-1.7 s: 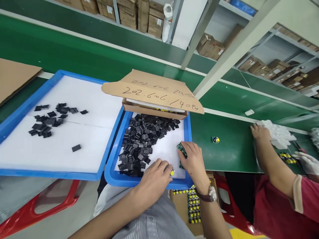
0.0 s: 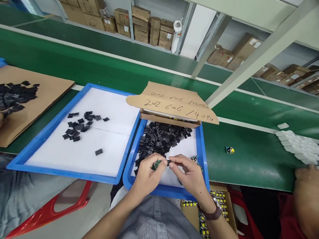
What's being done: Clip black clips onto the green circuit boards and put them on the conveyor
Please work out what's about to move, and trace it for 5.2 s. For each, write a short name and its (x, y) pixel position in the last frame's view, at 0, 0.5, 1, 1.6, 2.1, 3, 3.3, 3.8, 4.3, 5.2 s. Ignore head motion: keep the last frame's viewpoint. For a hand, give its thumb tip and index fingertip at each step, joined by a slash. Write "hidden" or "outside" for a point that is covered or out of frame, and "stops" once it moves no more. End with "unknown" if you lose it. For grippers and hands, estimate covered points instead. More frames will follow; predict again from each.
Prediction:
green circuit board with yellow part: (156, 165) (162, 175) (168, 172) (167, 178) (170, 178) (171, 180) (171, 182) (173, 180) (230, 154) (230, 154)
green circuit board with yellow part: (184, 180) (184, 180) (184, 180) (184, 180) (184, 180) (184, 180) (184, 180) (184, 180) (184, 180) (167, 171)
black plastic clip: (168, 162) (173, 173) (175, 175) (174, 179) (173, 179) (176, 177) (175, 178) (175, 178) hidden hidden
left hand: (166, 160)/(168, 165) (172, 173)/(176, 175) (170, 180)/(170, 165) (164, 172)/(170, 170) (172, 188)/(172, 170) (170, 186)/(174, 171) (169, 185)/(174, 175) (172, 184)/(176, 172) (178, 177)/(182, 169) (170, 174)/(172, 163)
right hand: (172, 164)/(168, 159) (176, 174)/(175, 173) (177, 177)/(176, 174) (177, 182)/(176, 178) (177, 185)/(174, 181) (177, 182)/(176, 175) (176, 189)/(177, 179) (176, 187)/(177, 178) (235, 154)/(235, 153) (174, 145)/(172, 143)

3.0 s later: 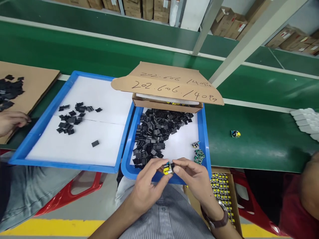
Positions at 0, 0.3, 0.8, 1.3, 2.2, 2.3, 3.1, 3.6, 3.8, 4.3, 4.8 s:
green circuit board with yellow part: (167, 169) (166, 170) (169, 169) (235, 138) stops
green circuit board with yellow part: (182, 167) (182, 167) (182, 167) (182, 167) (163, 160) (159, 161) (153, 155) (162, 160) (165, 161) (167, 164) (168, 166)
black plastic clip: hidden hidden hidden hidden hidden hidden (165, 153) (177, 161) (172, 164) stops
left hand: (167, 174)/(170, 160) (165, 174)/(170, 164) (169, 173)/(172, 161) (176, 165)/(179, 157) (167, 163)/(168, 152) (164, 164)/(165, 152) (163, 154)/(167, 155) (161, 163)/(165, 150) (164, 168)/(165, 152) (167, 171)/(169, 160) (169, 172)/(170, 160)
right hand: (174, 171)/(173, 164) (173, 177)/(173, 168) (172, 176)/(174, 167) (239, 138)/(239, 137) (172, 133)/(170, 130) (171, 133)/(169, 130) (168, 158)/(163, 155) (180, 163)/(179, 159) (175, 165)/(172, 162) (173, 166)/(170, 164) (174, 167)/(172, 165)

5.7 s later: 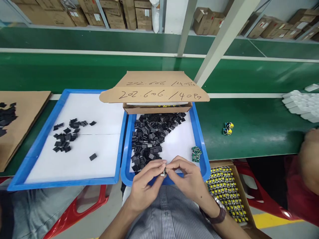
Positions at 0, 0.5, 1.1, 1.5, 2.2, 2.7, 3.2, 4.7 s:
green circuit board with yellow part: (164, 173) (164, 172) (222, 136) (221, 125) stops
green circuit board with yellow part: (181, 167) (181, 167) (181, 167) (181, 162) (177, 168) (158, 172) (146, 162) (164, 164)
black plastic clip: hidden hidden hidden hidden hidden (163, 149) (162, 157) (165, 162)
left hand: (163, 175)/(170, 167) (165, 175)/(167, 163) (173, 166)/(175, 155) (179, 166)/(181, 157) (174, 173)/(179, 166) (157, 178)/(160, 162) (143, 165)/(145, 154) (162, 168)/(167, 156)
right hand: (169, 170)/(165, 173) (169, 177)/(167, 172) (225, 135)/(223, 136) (234, 123)/(234, 124) (176, 155)/(171, 153) (167, 151)/(165, 150) (165, 159)/(161, 154) (171, 165)/(166, 164)

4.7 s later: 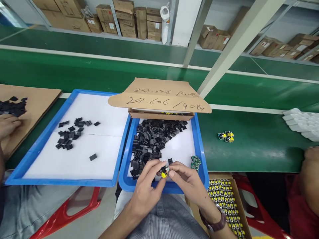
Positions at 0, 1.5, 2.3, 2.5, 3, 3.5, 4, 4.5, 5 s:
green circuit board with yellow part: (164, 171) (231, 148) stops
green circuit board with yellow part: (196, 160) (185, 171) (153, 165) (149, 164) (152, 166) (162, 167) (163, 171) (164, 174) (166, 179)
black plastic clip: hidden hidden hidden hidden (175, 164) (173, 170) (166, 171) (167, 174) (168, 175)
left hand: (161, 175)/(167, 163) (181, 174)/(186, 167) (155, 170)/(156, 157) (153, 171)/(151, 155) (155, 173)/(155, 158) (161, 174)/(164, 160) (163, 180)/(165, 167) (165, 181)/(167, 169) (166, 184)/(171, 169)
right hand: (170, 173)/(165, 171) (205, 156)/(201, 151) (175, 162)/(173, 161) (171, 172)/(170, 170) (176, 164)/(173, 158) (175, 172)/(175, 170) (170, 174)/(167, 172) (170, 175)/(167, 175) (171, 176)/(170, 174)

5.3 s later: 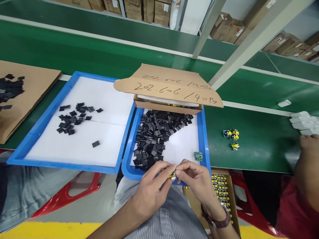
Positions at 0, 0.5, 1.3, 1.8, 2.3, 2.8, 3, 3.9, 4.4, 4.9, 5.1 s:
green circuit board with yellow part: (172, 175) (169, 170) (172, 175) (173, 179) (174, 181) (165, 170) (165, 170) (168, 170) (226, 143) (233, 138) (236, 136)
green circuit board with yellow part: (234, 132) (234, 132) (234, 132) (234, 132) (234, 132) (234, 132) (234, 132) (234, 132) (234, 132) (230, 123) (236, 123)
left hand: (170, 177)/(180, 165) (172, 175)/(174, 164) (173, 178)/(177, 166) (173, 184)/(179, 170) (174, 184)/(181, 172) (166, 174)/(169, 162) (165, 175)/(168, 163) (167, 171)/(171, 163) (185, 167)/(190, 159) (181, 165)/(189, 159) (184, 164)/(194, 157)
right hand: (175, 172)/(175, 171) (175, 169)/(174, 169) (178, 170)/(177, 171) (177, 175)/(177, 176) (177, 176)/(177, 177) (172, 178)/(171, 165) (172, 180)/(170, 166) (169, 177)/(169, 168) (236, 143)/(231, 144) (228, 124)/(230, 120) (229, 125)/(230, 118)

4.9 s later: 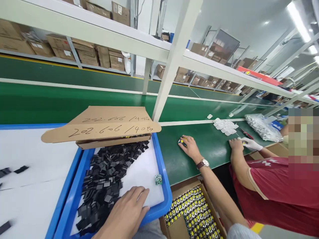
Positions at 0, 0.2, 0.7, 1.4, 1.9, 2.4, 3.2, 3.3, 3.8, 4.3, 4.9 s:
green circuit board with yellow part: (187, 154) (188, 152) (191, 146) stops
green circuit board with yellow part: (158, 179) (158, 179) (138, 207) (108, 206) (116, 202) (123, 198) (120, 209) (120, 212) (124, 211) (125, 214) (128, 216)
green circuit board with yellow part: (181, 141) (185, 140) (193, 137) stops
black plastic clip: hidden hidden hidden (126, 191) (131, 191) (139, 191) (133, 208) (131, 208) (128, 209) (129, 213) (134, 210)
left hand: (143, 204)/(150, 193) (147, 201)/(156, 188) (137, 212)/(146, 198) (124, 194)/(126, 200) unknown
right hand: (179, 143)/(180, 139) (177, 145)/(177, 139) (136, 168)/(132, 167) (135, 202)/(124, 198) (129, 199)/(131, 193) (139, 195)/(139, 193) (137, 210)/(134, 204) (135, 210)/(132, 207) (133, 214)/(126, 212) (133, 218)/(126, 220) (136, 213)/(134, 209)

